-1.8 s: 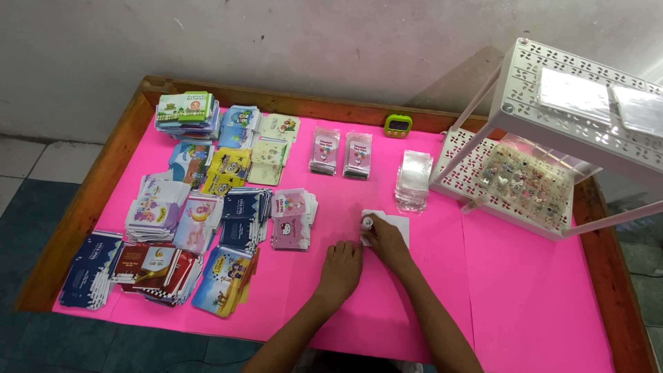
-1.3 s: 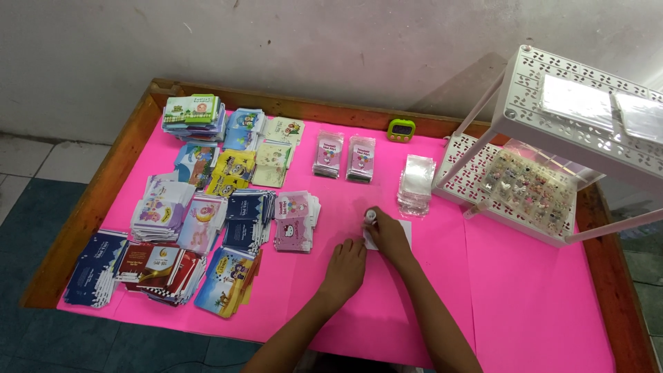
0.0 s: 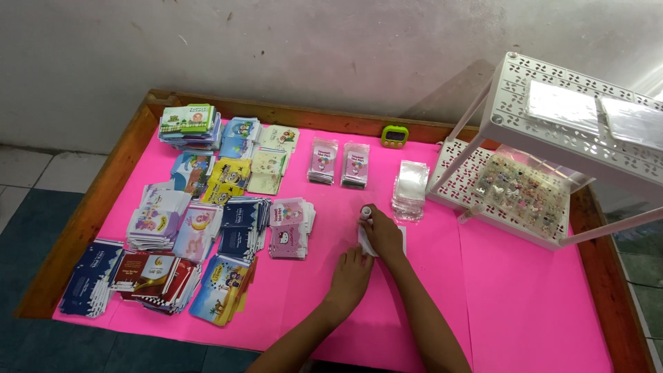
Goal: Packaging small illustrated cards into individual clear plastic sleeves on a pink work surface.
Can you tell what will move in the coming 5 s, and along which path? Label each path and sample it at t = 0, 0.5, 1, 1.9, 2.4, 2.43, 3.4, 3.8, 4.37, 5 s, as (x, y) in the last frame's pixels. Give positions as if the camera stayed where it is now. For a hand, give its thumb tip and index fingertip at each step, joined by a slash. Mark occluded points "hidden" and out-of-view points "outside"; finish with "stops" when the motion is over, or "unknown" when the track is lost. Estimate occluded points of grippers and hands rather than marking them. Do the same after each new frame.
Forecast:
glue stick: (366, 213) (365, 220) (369, 230) (365, 228) (368, 217) (368, 216) (368, 214) (374, 221) (376, 216) (381, 218)
left hand: (363, 268)/(367, 254) (363, 271)/(371, 252) (364, 268)/(365, 249) (364, 269)/(366, 252) (365, 270)/(368, 252) (364, 270)/(368, 251) (364, 270)/(369, 252) (364, 269)/(369, 253) (360, 262)/(363, 251) (365, 254)/(363, 249)
right hand: (362, 222)/(365, 214) (362, 229)/(364, 219) (367, 238)/(367, 229) (364, 236)/(364, 228) (364, 226)/(365, 216) (364, 224)/(365, 215) (363, 221)/(366, 212) (365, 227)/(368, 220) (364, 223)/(370, 215) (369, 225)/(373, 217)

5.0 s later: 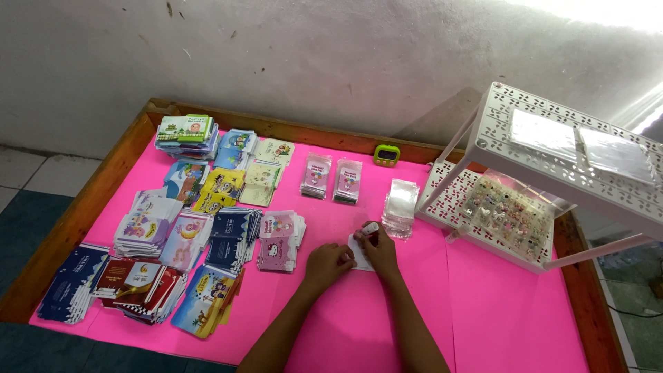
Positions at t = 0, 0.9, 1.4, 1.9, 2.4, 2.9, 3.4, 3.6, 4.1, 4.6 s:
glue stick: (369, 229) (369, 260) (360, 264) (375, 259) (374, 264) (360, 267) (371, 263) stops
right hand: (356, 235)/(361, 228) (354, 266)/(361, 259) (352, 271)/(358, 260) (366, 267)/(371, 260) (365, 275)/(368, 263) (352, 276)/(354, 265) (363, 274)/(365, 261) (356, 274)/(359, 263) (360, 275)/(363, 262) (360, 273)/(365, 258)

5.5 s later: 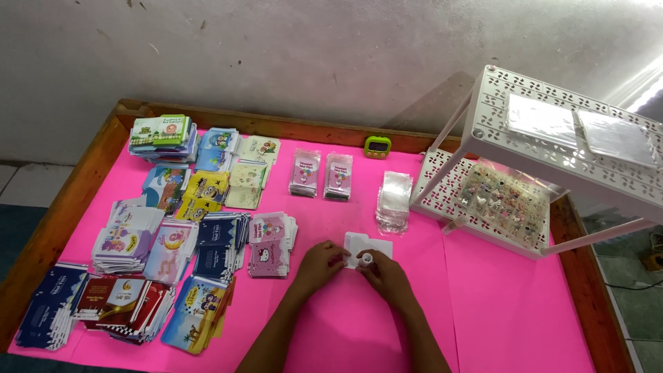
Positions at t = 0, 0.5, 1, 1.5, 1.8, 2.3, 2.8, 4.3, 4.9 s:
glue stick: (366, 259) (353, 262) (356, 262) (365, 263) (364, 261) (360, 250) (351, 246) (357, 263) (378, 260)
left hand: (343, 265)/(348, 256) (341, 264)/(344, 254) (341, 266)/(346, 256) (343, 269)/(347, 256) (344, 269)/(348, 256) (342, 270)/(346, 254) (342, 268)/(343, 246) (342, 270)/(343, 269) (345, 270)/(344, 269)
right hand: (360, 272)/(360, 258) (346, 273)/(345, 261) (352, 272)/(348, 262) (363, 275)/(359, 265) (361, 273)/(358, 262) (355, 262)/(354, 252) (345, 258)/(346, 248) (353, 269)/(354, 262) (374, 271)/(374, 260)

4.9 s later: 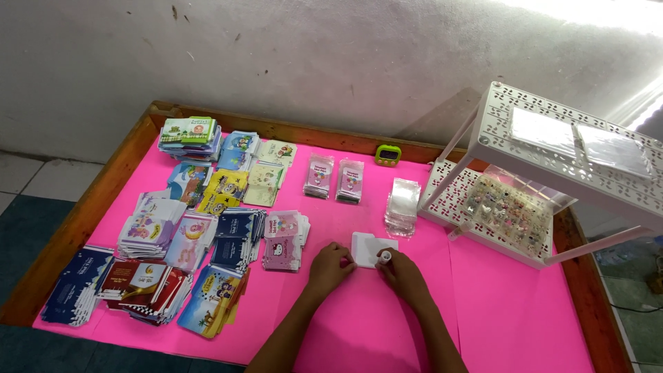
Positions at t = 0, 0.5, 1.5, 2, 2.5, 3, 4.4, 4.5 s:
glue stick: (384, 257) (367, 261) (361, 256) (364, 244) (356, 240) (356, 229) (414, 244) (394, 246)
right hand: (380, 267)/(381, 257) (360, 271)/(362, 264) (353, 263)/(354, 256) (359, 255)/(358, 247) (351, 251)/(352, 241) (351, 239)/(351, 232) (407, 245)/(411, 238) (385, 249)/(389, 244)

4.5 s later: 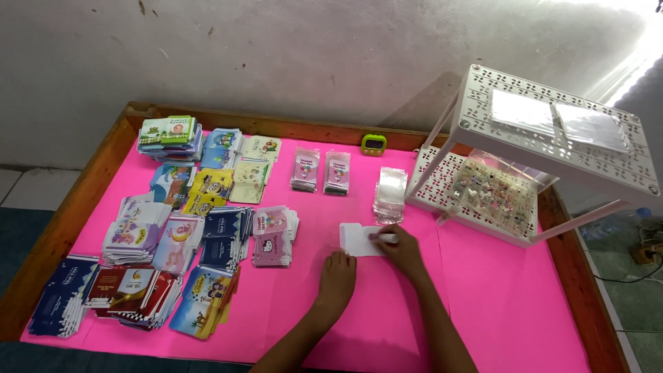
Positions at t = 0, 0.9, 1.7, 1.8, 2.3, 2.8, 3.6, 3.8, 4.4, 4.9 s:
glue stick: (384, 237) (351, 228) (384, 232) (391, 235) (426, 219) (433, 220) stops
left hand: (348, 270)/(347, 260) (348, 272)/(349, 255) (347, 255)/(347, 252) (348, 255)/(347, 252) (347, 253)/(347, 250) (347, 252)/(346, 250) (346, 253)/(348, 240) (347, 249)/(352, 242) (346, 252)/(347, 240) (345, 249)/(346, 237)
right hand: (374, 241)/(379, 235) (349, 236)/(347, 228) (375, 242)/(379, 231) (380, 242)/(385, 231) (421, 224)/(425, 215) (423, 225)/(438, 214) (380, 246)/(386, 234) (375, 250)/(383, 234) (356, 257)/(366, 225) (367, 255)/(354, 247)

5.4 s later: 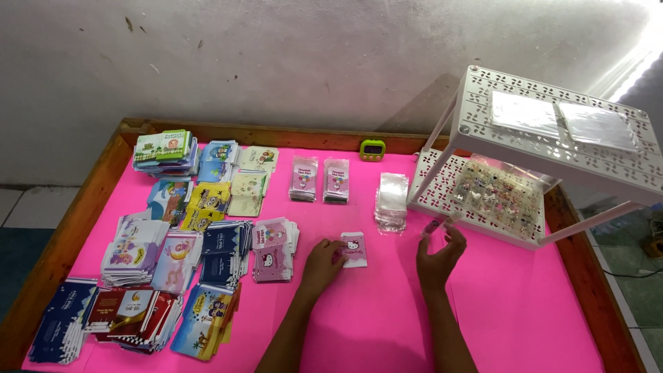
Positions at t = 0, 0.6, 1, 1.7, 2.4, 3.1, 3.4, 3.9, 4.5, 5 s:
glue stick: (431, 227) (409, 225) (372, 240) (341, 231) (340, 238) (338, 231) (338, 229) (339, 240) (341, 257) (359, 255)
left hand: (345, 259)/(346, 247) (356, 261)/(359, 260) (366, 282)/(364, 262) (366, 282)/(366, 268) (366, 283)/(368, 263) (363, 283)/(365, 261) (335, 267)/(334, 259) (334, 259)/(335, 240) (332, 253)/(333, 241) (335, 258)/(335, 240)
right hand: (426, 235)/(446, 226) (410, 233)/(415, 222) (368, 245)/(372, 237) (344, 240)/(342, 227) (342, 248)/(340, 235) (343, 240)/(337, 227) (338, 238)/(337, 227) (340, 250)/(337, 236) (344, 266)/(340, 253) (357, 264)/(356, 250)

